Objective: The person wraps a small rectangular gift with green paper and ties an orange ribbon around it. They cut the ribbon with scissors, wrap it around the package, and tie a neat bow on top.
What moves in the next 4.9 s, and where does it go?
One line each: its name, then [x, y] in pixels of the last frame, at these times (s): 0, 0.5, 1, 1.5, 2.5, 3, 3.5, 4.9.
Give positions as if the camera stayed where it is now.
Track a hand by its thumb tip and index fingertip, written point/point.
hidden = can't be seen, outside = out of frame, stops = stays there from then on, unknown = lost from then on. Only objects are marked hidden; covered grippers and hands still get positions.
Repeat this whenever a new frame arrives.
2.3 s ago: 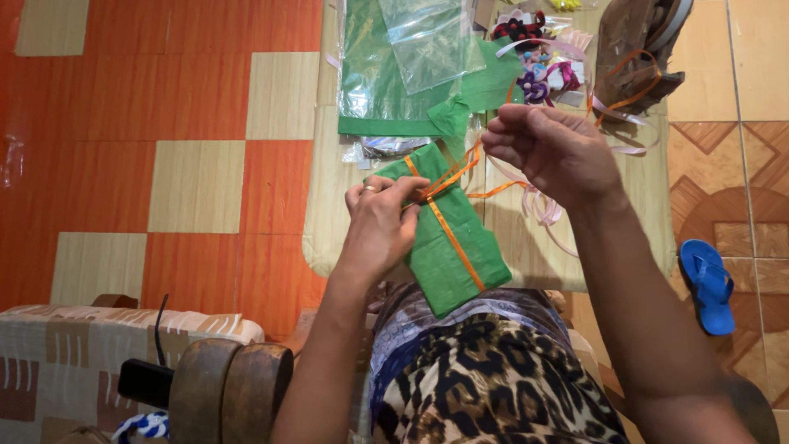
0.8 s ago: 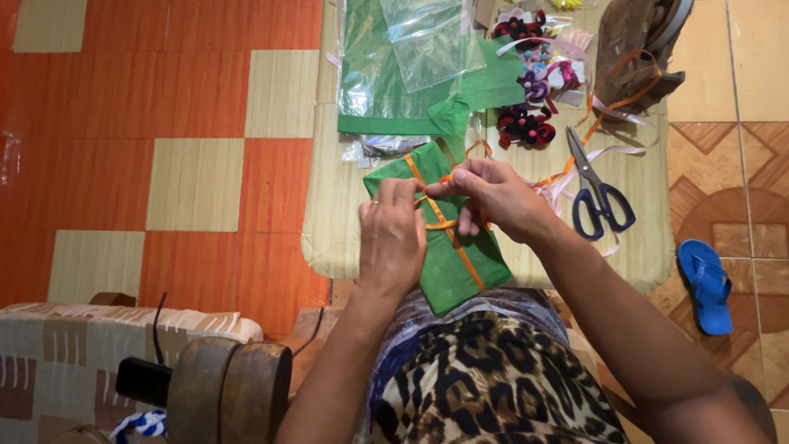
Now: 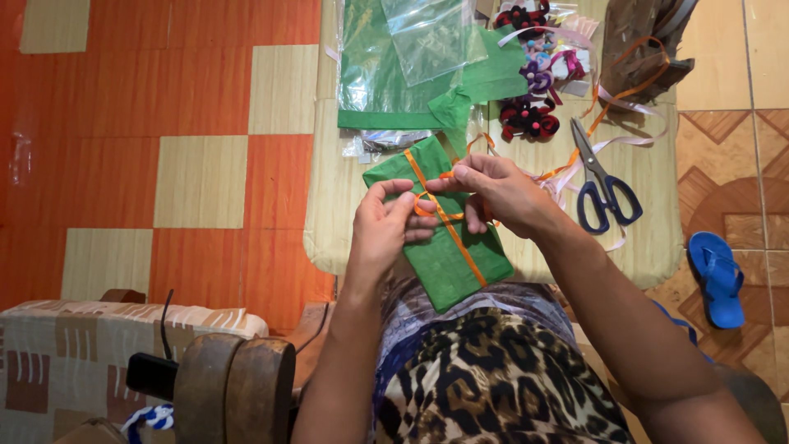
left hand: [408, 195]/[408, 186] [401, 215]/[392, 193] [393, 209]/[395, 219] [416, 199]/[416, 198] [431, 197]/[428, 197] stops
right hand: [461, 166]/[456, 182] [458, 168]/[454, 180] [458, 169]/[454, 181] [458, 170]/[454, 181] [491, 160]/[490, 162] [491, 182]/[486, 204] [487, 211]/[482, 215] [465, 172]/[451, 179]

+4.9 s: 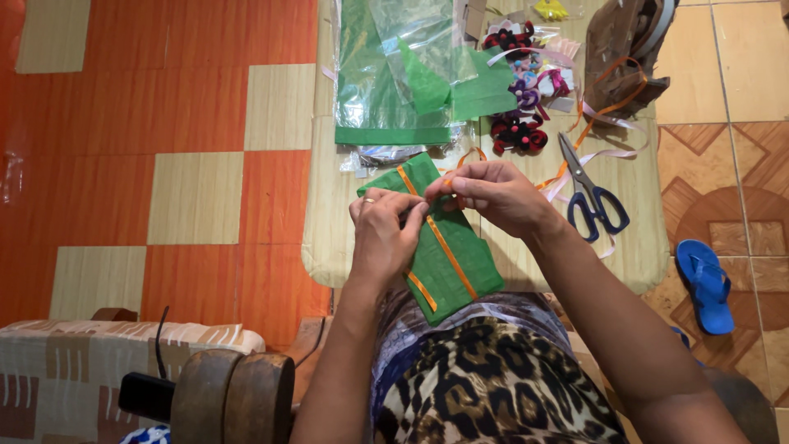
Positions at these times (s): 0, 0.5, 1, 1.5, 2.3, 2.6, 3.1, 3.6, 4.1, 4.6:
left hand: [426, 207]/[422, 205] [429, 207]/[428, 206] [429, 211]/[436, 206] [426, 214]/[431, 212] [426, 214]/[431, 211] [426, 212]/[432, 208] [419, 202]/[423, 197] [420, 210]/[425, 207] [427, 208]/[433, 202] [428, 205]/[428, 190]
right hand: [459, 180]/[445, 186] [436, 190]/[431, 194] [442, 191]/[430, 186] [486, 188]/[470, 169] [475, 208]/[474, 214] [465, 192]/[458, 201] [447, 191]/[444, 198] [440, 198]/[442, 199] [440, 197]/[438, 198] [444, 198]/[436, 187]

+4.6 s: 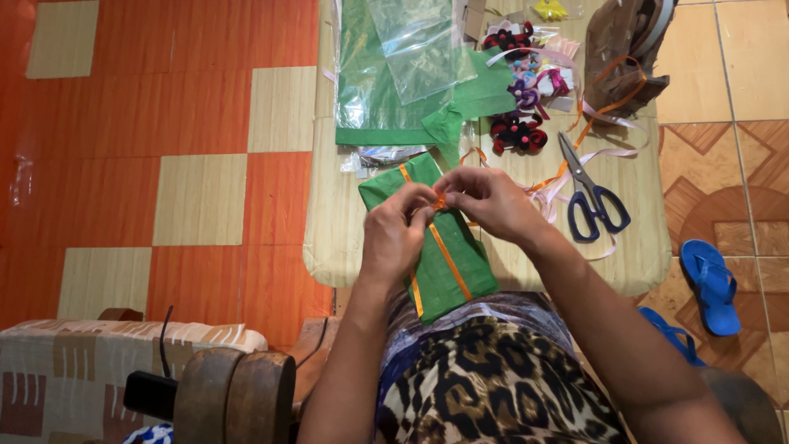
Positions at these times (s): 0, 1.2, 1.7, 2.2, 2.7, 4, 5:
left hand: [430, 206]/[431, 192] [432, 205]/[427, 202] [427, 206]/[423, 203] [427, 205]/[425, 202] [423, 202]/[418, 201] [427, 205]/[424, 204] [427, 206]/[423, 204]
right hand: [447, 199]/[438, 189] [439, 197]/[441, 196] [441, 204]/[441, 194] [440, 207]/[437, 201] [443, 208]/[441, 202] [440, 214]/[446, 209] [440, 216]/[445, 209]

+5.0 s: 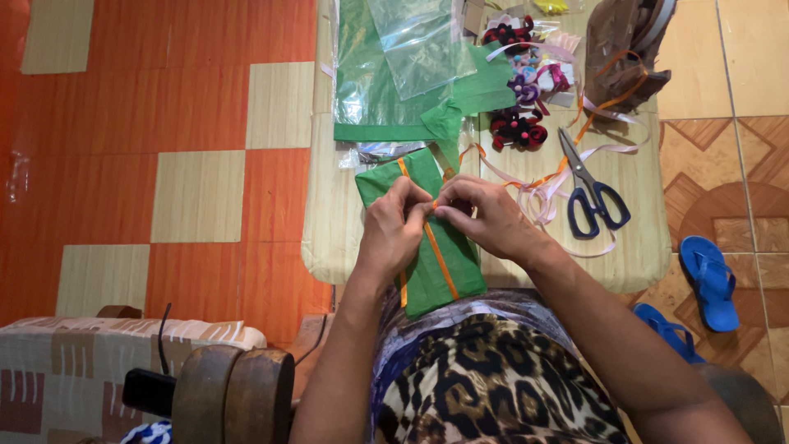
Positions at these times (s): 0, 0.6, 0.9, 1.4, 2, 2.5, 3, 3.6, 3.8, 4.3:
left hand: [425, 204]/[422, 202] [418, 198]/[415, 198] [421, 201]/[419, 191] [420, 201]/[417, 184] [419, 208]/[420, 184] [415, 211]/[421, 187] [415, 211]/[424, 185] [408, 198]/[419, 184] [406, 196]/[419, 182] [393, 185]/[410, 173]
right hand: [438, 214]/[444, 206] [439, 213]/[445, 203] [443, 210]/[438, 204] [437, 212]/[441, 205] [443, 207]/[441, 183] [459, 192]/[456, 185] [454, 213]/[446, 159] [508, 192]/[509, 182] [476, 191]/[470, 167] [461, 205]/[466, 204]

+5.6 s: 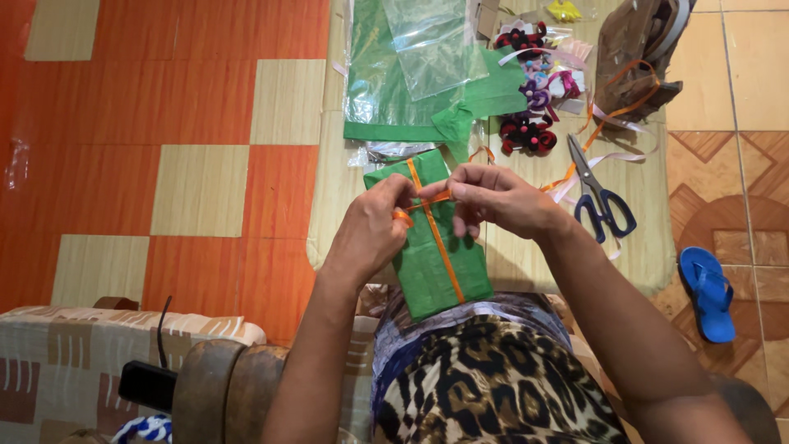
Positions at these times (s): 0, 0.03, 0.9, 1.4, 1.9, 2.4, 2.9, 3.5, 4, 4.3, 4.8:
left hand: [395, 210]/[407, 190] [395, 210]/[407, 190] [385, 203]/[406, 180] [394, 237]/[393, 205] [402, 204]/[387, 217] [398, 195]/[410, 223] [406, 211]/[419, 222] [398, 198]/[417, 220] [420, 200]/[428, 213] [423, 206]/[431, 207] [426, 213]/[424, 215]
right hand: [457, 185]/[451, 198] [456, 185]/[450, 199] [438, 192]/[444, 195] [428, 194]/[436, 192] [431, 194]/[437, 198] [434, 195]/[438, 200] [438, 195]/[441, 200] [438, 193]/[442, 200] [437, 195]/[442, 200] [441, 192]/[444, 202] [458, 183]/[456, 193]

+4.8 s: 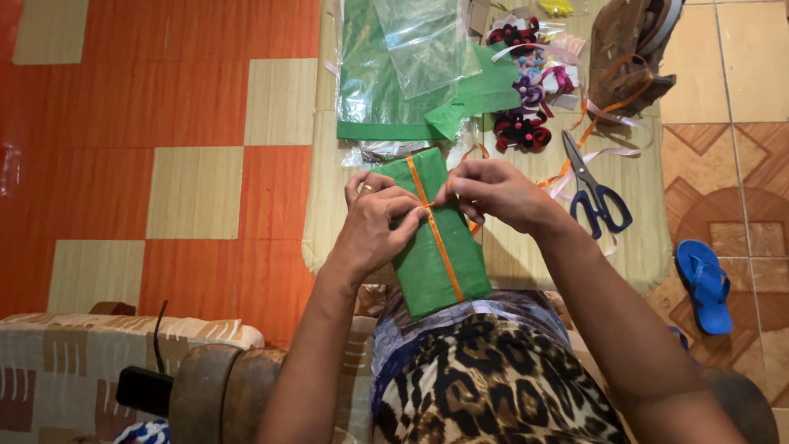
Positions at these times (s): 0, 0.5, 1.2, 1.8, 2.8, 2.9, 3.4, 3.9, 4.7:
left hand: [422, 214]/[420, 215] [419, 210]/[417, 211] [419, 211]/[419, 209] [423, 212]/[421, 211] [431, 210]/[433, 203] [430, 212]/[431, 205] [429, 211]/[429, 203] [430, 212]/[426, 206] [423, 207]/[426, 198]
right hand: [453, 183]/[451, 193] [473, 202]/[463, 207] [448, 189]/[438, 194] [438, 203]/[441, 203] [442, 191]/[439, 190] [443, 193]/[439, 191] [441, 198]/[434, 194] [447, 199]/[438, 196] [452, 198]/[447, 198]

